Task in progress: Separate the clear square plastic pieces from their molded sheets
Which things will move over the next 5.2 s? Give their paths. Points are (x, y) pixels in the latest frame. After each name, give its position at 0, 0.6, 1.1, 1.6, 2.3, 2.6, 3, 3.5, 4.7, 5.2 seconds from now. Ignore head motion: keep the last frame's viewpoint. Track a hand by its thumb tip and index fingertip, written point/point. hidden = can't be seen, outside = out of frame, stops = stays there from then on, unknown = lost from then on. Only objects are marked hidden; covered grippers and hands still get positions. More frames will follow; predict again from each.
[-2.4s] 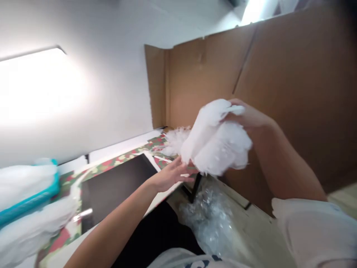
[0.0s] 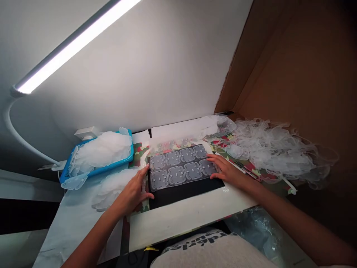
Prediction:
white pen-like tool: (237, 167) (237, 167) hidden hidden (224, 156) (241, 149) (222, 146) (214, 149) (240, 124) (226, 137)
molded sheet of clear squares: (181, 165) (181, 177) (184, 176) (184, 176) (180, 177) (181, 183) stops
clear square plastic piece: hidden hidden hidden hidden hidden hidden hidden (197, 149) (222, 120) (191, 155)
left hand: (153, 191)/(150, 166) (148, 197)/(149, 204) (162, 145)/(157, 146) (169, 172)/(170, 157) (200, 167)/(201, 154) (201, 188)/(206, 170) (203, 172)/(200, 159) (201, 174)/(200, 159) (202, 175)/(200, 160) (197, 152)/(190, 150)
right hand: (209, 176)/(204, 161) (220, 189)/(215, 183) (194, 143)/(196, 141) (202, 155)/(201, 153) (225, 157)/(228, 160) (237, 143)/(232, 138) (211, 145)/(212, 153) (201, 154)/(203, 156) (223, 123)/(224, 129) (206, 143)/(209, 148)

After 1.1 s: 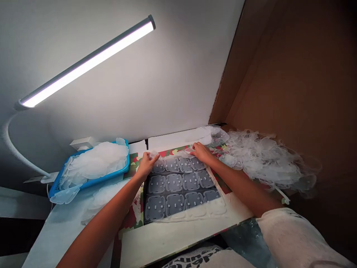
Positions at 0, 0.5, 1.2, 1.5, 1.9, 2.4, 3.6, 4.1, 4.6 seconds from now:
white pen-like tool: hidden hidden (220, 166) (235, 160) (217, 156) (210, 159) (233, 136) (220, 148) (208, 150)
molded sheet of clear squares: (181, 188) (181, 188) (178, 188) (178, 195) stops
clear square plastic piece: hidden hidden hidden hidden hidden (194, 159) (217, 132) (188, 166) (188, 165)
left hand: (160, 155)/(154, 156) (166, 184)/(167, 167) (197, 178)/(198, 164) (199, 200)/(203, 181) (200, 183)/(197, 169) (198, 186)/(197, 169) (200, 187)/(197, 171) (194, 162)/(187, 161) (191, 163)/(187, 163)
right hand: (191, 153)/(193, 151) (199, 165)/(198, 164) (221, 168)/(224, 170) (231, 154)/(226, 149) (207, 155)/(208, 164) (198, 165)/(200, 166) (217, 134)/(219, 140) (201, 153)/(205, 159) (193, 155)/(198, 160)

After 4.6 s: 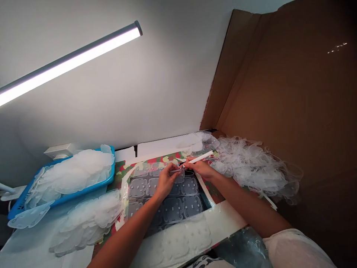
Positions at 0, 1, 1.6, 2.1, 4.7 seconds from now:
white pen-like tool: (198, 159) (207, 174) (217, 182) (217, 184) hidden
left hand: (181, 172)/(177, 172) (180, 171)/(178, 171) (180, 172)/(175, 173) (180, 172)/(176, 172) outside
right hand: (183, 164)/(188, 169) (189, 172)/(187, 179) (192, 175)/(190, 180) (191, 177)/(188, 181) outside

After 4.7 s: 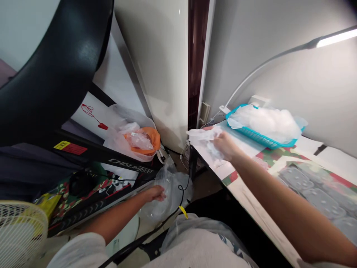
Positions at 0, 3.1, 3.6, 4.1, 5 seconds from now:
blue plastic basket: (265, 129) (255, 128) (209, 155) (168, 179) (153, 181)
clear plastic bag: (166, 194) hidden hidden (156, 193) (146, 189)
large heap of clear plastic pieces: (268, 121) (259, 121) (205, 154) (159, 183) hidden
right hand: (205, 139)/(201, 133) (286, 136)/(283, 136) unknown

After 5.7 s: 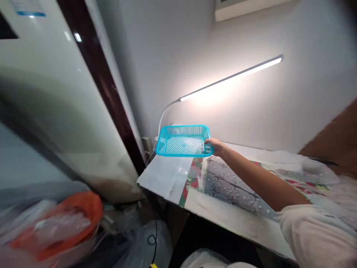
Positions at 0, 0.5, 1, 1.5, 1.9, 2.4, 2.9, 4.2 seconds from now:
blue plastic basket: (184, 141) (193, 139) stops
white pen-like tool: hidden (286, 190) (292, 191) (331, 175) (285, 175) (277, 176) (270, 182) outside
clear square plastic piece: hidden hidden (275, 183) (275, 183) hidden hidden hidden (323, 153)
right hand: (202, 144)/(202, 141) (243, 150)/(242, 145) (281, 188)/(278, 182) (315, 171)/(301, 176) (262, 172)/(265, 176) (259, 178)/(258, 179) (256, 179)/(257, 183) (334, 153)/(338, 159)

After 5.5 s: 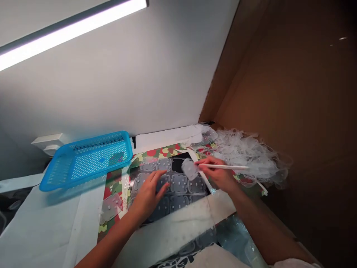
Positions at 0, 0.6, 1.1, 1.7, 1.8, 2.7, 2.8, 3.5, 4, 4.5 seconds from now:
white pen-like tool: (224, 167) (184, 167) (176, 166) (176, 170) (174, 179) (185, 150) (179, 167) (177, 151) (179, 158) (172, 156)
clear square plastic piece: hidden hidden hidden hidden hidden (161, 158) (148, 169) (154, 172) (151, 170) hidden
left hand: (168, 183)/(168, 173) (166, 191)/(165, 174) (165, 192)/(165, 175) (165, 192)/(165, 177) (165, 192)/(166, 177) (146, 169)/(156, 166) (146, 163)/(157, 164) (158, 169)/(153, 172) (156, 168)/(154, 170) (152, 191)/(152, 177)
right hand: (201, 165)/(204, 169) (171, 173)/(175, 176) (164, 173)/(167, 174) (164, 174)/(167, 178) (164, 173)/(165, 177) (166, 158)/(171, 161) (161, 174)/(165, 177) (162, 161)/(171, 161) (165, 168)/(171, 168) (156, 164)/(158, 164)

